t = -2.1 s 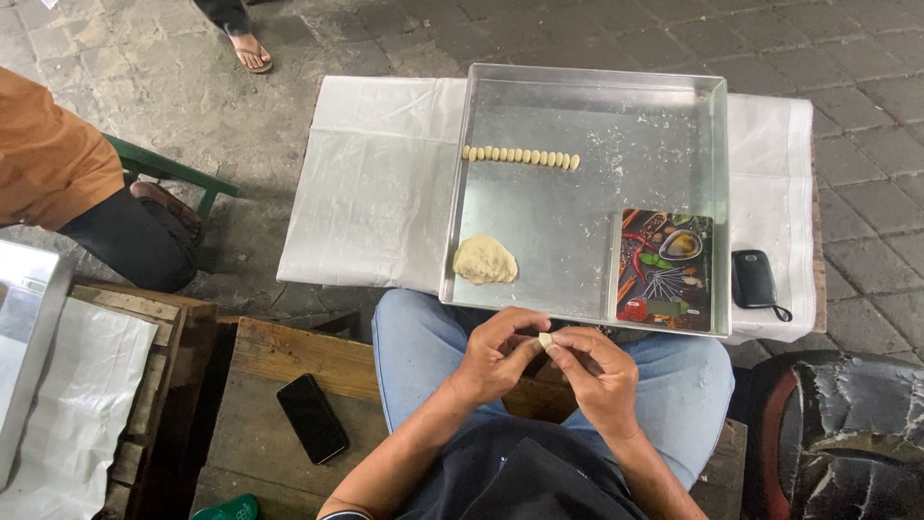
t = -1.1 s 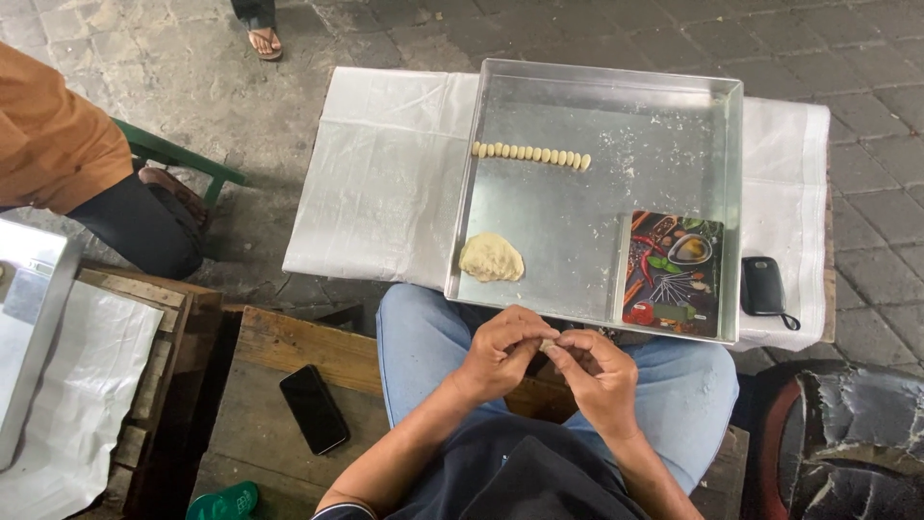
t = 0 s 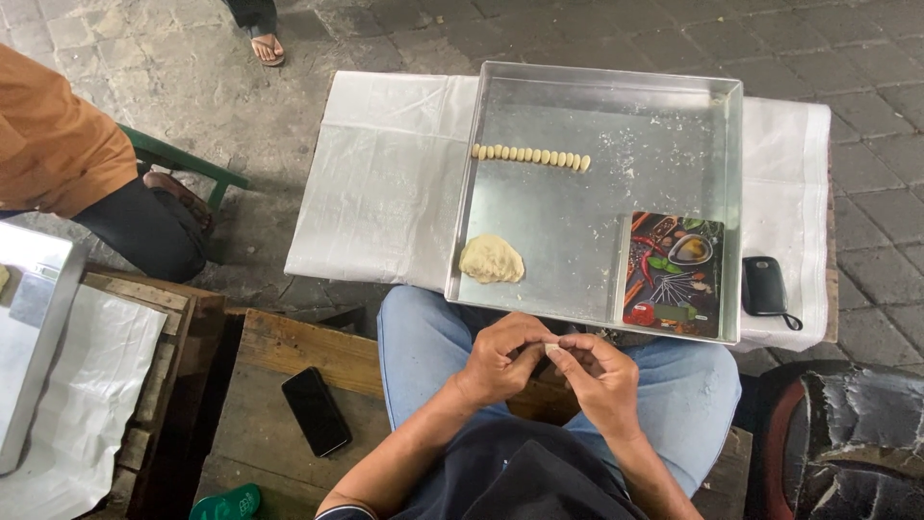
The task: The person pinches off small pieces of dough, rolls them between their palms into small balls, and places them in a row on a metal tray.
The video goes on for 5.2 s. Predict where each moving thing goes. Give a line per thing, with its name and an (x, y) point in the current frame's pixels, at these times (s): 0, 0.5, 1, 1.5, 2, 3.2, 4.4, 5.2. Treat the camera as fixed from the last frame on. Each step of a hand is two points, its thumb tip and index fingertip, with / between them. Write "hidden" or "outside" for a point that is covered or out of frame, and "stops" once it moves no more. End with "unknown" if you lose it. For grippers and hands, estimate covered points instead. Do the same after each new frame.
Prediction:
left hand: (545, 341)/(556, 338) (546, 339)/(551, 333) (543, 339)/(550, 330) (539, 340)/(547, 339) (546, 347)/(550, 338) (554, 356)/(554, 342) (545, 348)/(586, 285) (491, 309)/(554, 272)
right hand: (553, 351)/(556, 344) (555, 348)/(557, 342) (552, 348)/(553, 336) (549, 356)/(553, 344) (556, 351)/(555, 345) (562, 354)/(561, 346) (582, 419)/(621, 312) (569, 414)/(606, 302)

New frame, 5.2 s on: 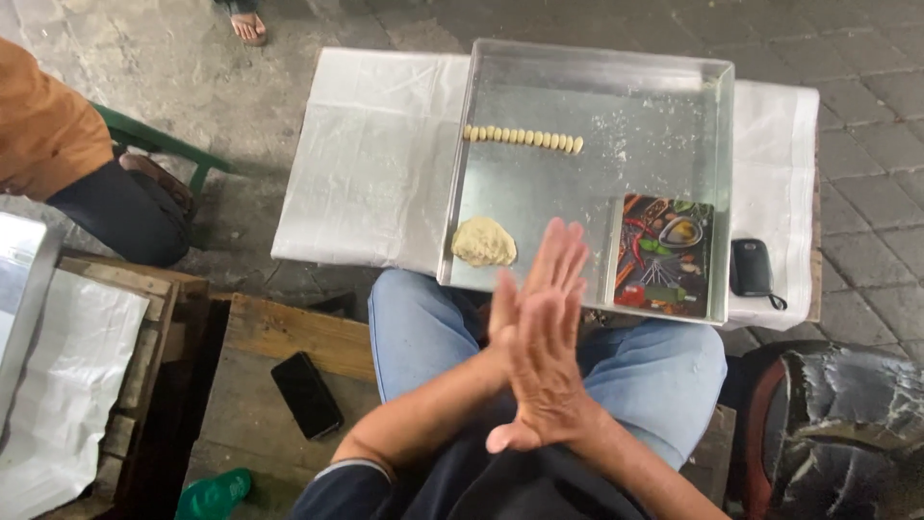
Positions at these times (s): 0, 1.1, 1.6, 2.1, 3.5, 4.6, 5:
left hand: (488, 292)/(551, 254) (508, 288)/(582, 270) (488, 265)/(561, 248) (504, 253)/(572, 241) (561, 347)/(590, 248) (606, 381)/(629, 290) (602, 380)/(627, 292)
right hand: (567, 394)/(604, 282) (485, 412)/(505, 306) (488, 410)/(495, 313) (475, 398)/(483, 308) (604, 371)/(606, 283) (632, 319)/(571, 283) (643, 319)/(576, 271)

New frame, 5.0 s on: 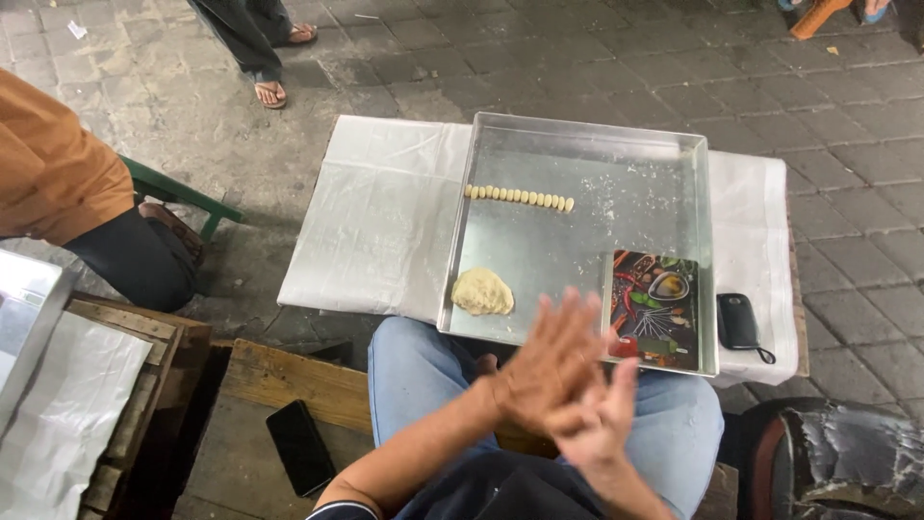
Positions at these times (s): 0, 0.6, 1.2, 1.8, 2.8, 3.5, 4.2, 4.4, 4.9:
left hand: (595, 417)/(615, 332) (605, 459)/(636, 368) (599, 461)/(633, 375) (586, 402)/(598, 328) (594, 436)/(619, 356) (603, 440)/(629, 359) (513, 312)/(586, 308) (515, 319)/(582, 314) (505, 312)/(564, 304)
right hand: (632, 360)/(569, 314) (615, 367)/(562, 320) (616, 351)/(566, 300) (610, 363)/(553, 322) (618, 364)/(557, 326) (598, 389)/(575, 323) (510, 440)/(527, 353) (510, 422)/(531, 332) (485, 434)/(496, 352)

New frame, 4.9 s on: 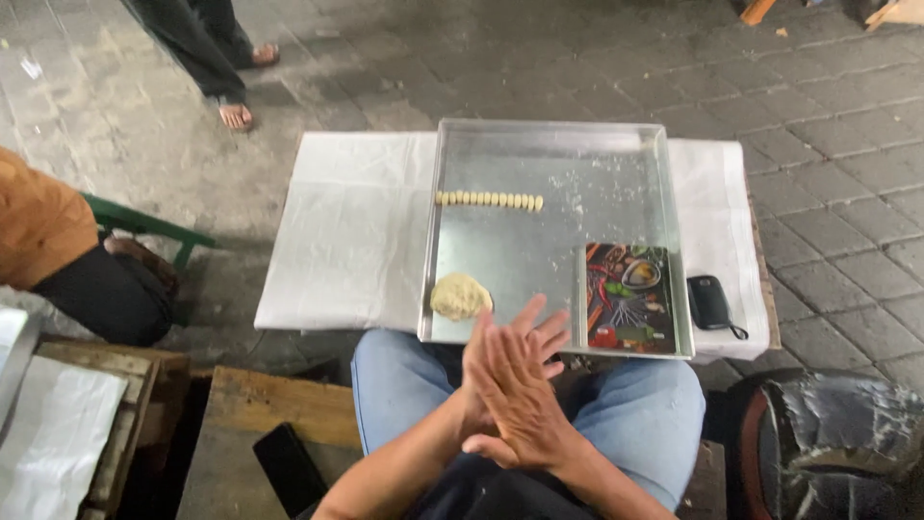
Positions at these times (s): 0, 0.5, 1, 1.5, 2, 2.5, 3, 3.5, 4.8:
left hand: (484, 321)/(542, 308) (491, 328)/(564, 317) (504, 332)/(558, 312) (481, 324)/(556, 314) (496, 329)/(552, 304) (475, 387)/(509, 322) (475, 303)/(542, 286) (487, 313)/(553, 304) (515, 392)/(541, 314)
right hand: (471, 444)/(476, 361) (497, 423)/(514, 339) (476, 438)/(484, 351) (485, 431)/(507, 346) (487, 430)/(504, 338) (487, 430)/(504, 338) (465, 433)/(478, 340) (485, 409)/(499, 321) (555, 370)/(544, 301)

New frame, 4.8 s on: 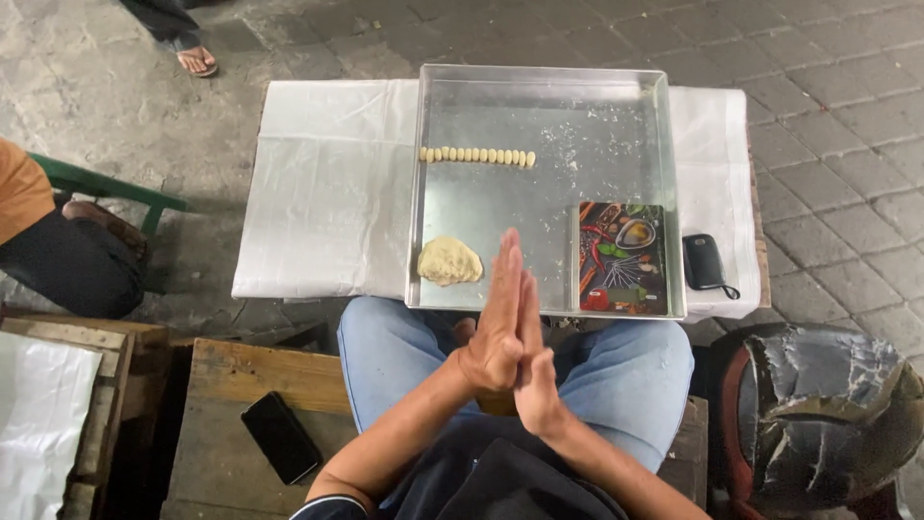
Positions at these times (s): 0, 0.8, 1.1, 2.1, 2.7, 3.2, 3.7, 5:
small piece of dough: hidden hidden hidden hidden hidden hidden (528, 300) (540, 157)
left hand: (509, 367)/(534, 282) (569, 427)/(580, 333) (547, 366)/(543, 280) (553, 357)/(548, 274) (554, 376)/(566, 288) (567, 369)/(570, 276) (464, 240)/(480, 206) (398, 315)/(390, 290)
right hand: (551, 343)/(538, 269) (603, 330)/(554, 281) (594, 357)/(560, 294) (587, 327)/(526, 287) (582, 323)/(533, 287) (617, 293)/(553, 249) (556, 274)/(515, 273) (547, 159)/(543, 154)

